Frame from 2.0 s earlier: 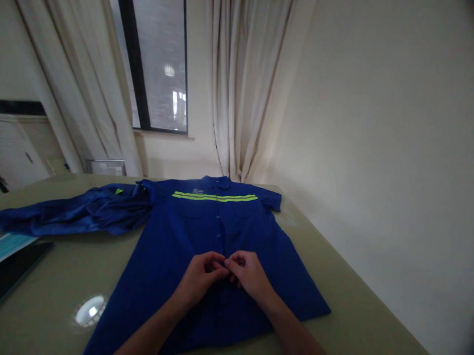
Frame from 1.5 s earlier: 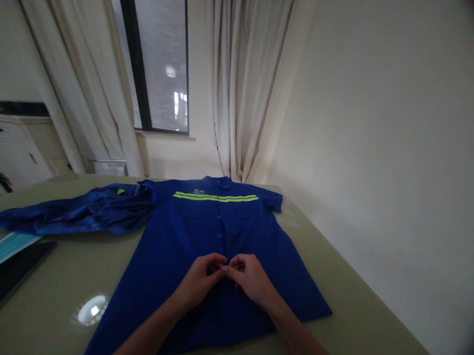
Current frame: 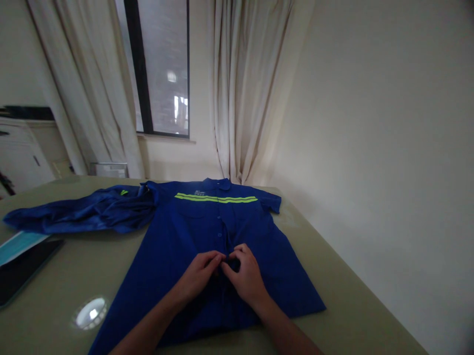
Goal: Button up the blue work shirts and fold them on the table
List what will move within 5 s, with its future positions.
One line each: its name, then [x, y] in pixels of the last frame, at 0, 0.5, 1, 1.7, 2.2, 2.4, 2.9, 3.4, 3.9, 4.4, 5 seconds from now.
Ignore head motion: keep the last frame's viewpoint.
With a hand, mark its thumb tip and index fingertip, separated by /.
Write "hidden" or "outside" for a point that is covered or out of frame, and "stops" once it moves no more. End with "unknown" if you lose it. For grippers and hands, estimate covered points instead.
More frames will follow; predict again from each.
left hand: [222, 254]/[226, 260] [216, 260]/[221, 261] [217, 263]/[224, 264] [216, 266]/[225, 264] [217, 267]/[224, 267] [217, 265]/[223, 268] [218, 268]/[224, 269] [216, 261]/[219, 261] [217, 262]/[222, 263] [218, 262]/[218, 257] [219, 261]/[218, 257]

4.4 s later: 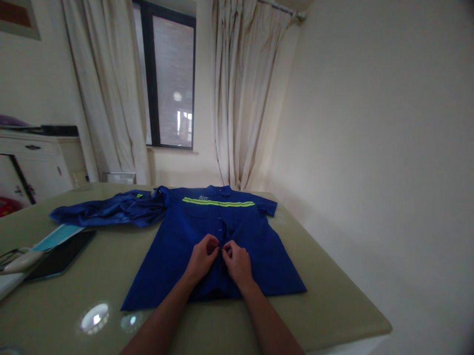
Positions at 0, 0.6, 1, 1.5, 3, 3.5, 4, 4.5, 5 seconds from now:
left hand: [218, 247]/[218, 244] [219, 248]/[218, 245] [215, 252]/[220, 249] [215, 250]/[219, 249] [220, 235]/[222, 235] stops
right hand: [224, 250]/[222, 250] [225, 250]/[222, 249] [224, 251]/[221, 252] [223, 249]/[220, 251] [230, 229]/[228, 231] [226, 236]/[223, 233] stops

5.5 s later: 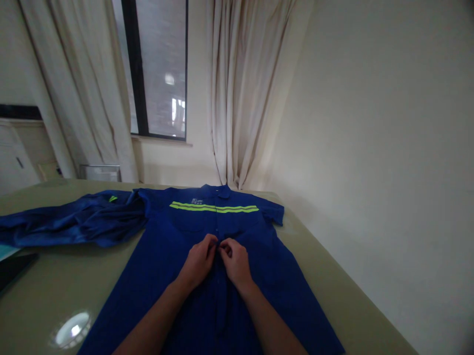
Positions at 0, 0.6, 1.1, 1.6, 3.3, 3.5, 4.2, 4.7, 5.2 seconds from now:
blue work shirt with reflective stripe: [217, 262] [217, 258] [217, 258] [217, 276] [218, 273] [221, 279] [219, 272] stops
left hand: [215, 246]/[219, 244] [215, 251]/[223, 247] [212, 245]/[217, 245] [217, 274]/[220, 256] unknown
right hand: [222, 250]/[218, 249] [224, 247]/[222, 249] [226, 251]/[222, 240] [229, 250]/[226, 233] [224, 253]/[224, 252] [226, 249]/[225, 250] [225, 251]/[224, 249] [224, 251]/[218, 248] [222, 249]/[219, 248]

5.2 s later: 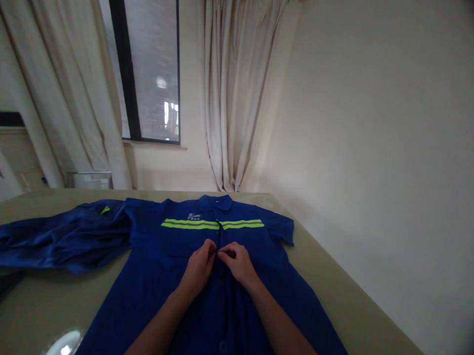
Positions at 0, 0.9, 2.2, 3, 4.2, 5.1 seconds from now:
blue work shirt with reflective stripe: [220, 278] [218, 282] [219, 291] [222, 281] stops
left hand: [212, 253]/[215, 253] [214, 253]/[216, 251] [215, 257]/[217, 254] [215, 243]/[218, 245] [217, 241]/[220, 239] [217, 243]/[219, 239]
right hand: [221, 253]/[218, 252] [220, 255]/[220, 254] [222, 239]/[221, 242] [223, 240]/[222, 241] [226, 237]/[221, 243] [223, 243]/[224, 243]

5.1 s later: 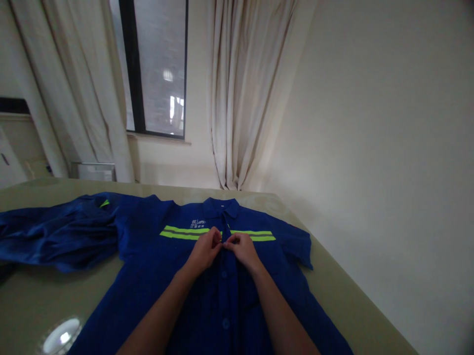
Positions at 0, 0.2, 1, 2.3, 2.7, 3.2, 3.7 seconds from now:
left hand: [219, 243]/[221, 240] [220, 246]/[226, 243] [218, 249]/[217, 244] [214, 233]/[217, 234] [214, 232]/[218, 233] [218, 229]/[219, 228] [218, 235]/[223, 231]
right hand: [225, 244]/[225, 244] [226, 243]/[225, 245] [227, 231]/[225, 234] [222, 234]/[218, 234] [222, 230]/[217, 233] [225, 232]/[220, 232] [225, 231]/[223, 231]

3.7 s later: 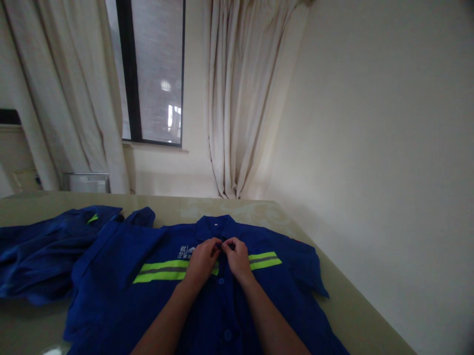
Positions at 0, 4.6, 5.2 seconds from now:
blue work shirt with reflective stripe: [221, 305] [225, 295] [219, 296]
left hand: [217, 251]/[222, 245] [276, 303]/[263, 270] [196, 270]/[199, 257]
right hand: [224, 245]/[223, 246] [278, 219]/[278, 213] [262, 242]/[263, 230]

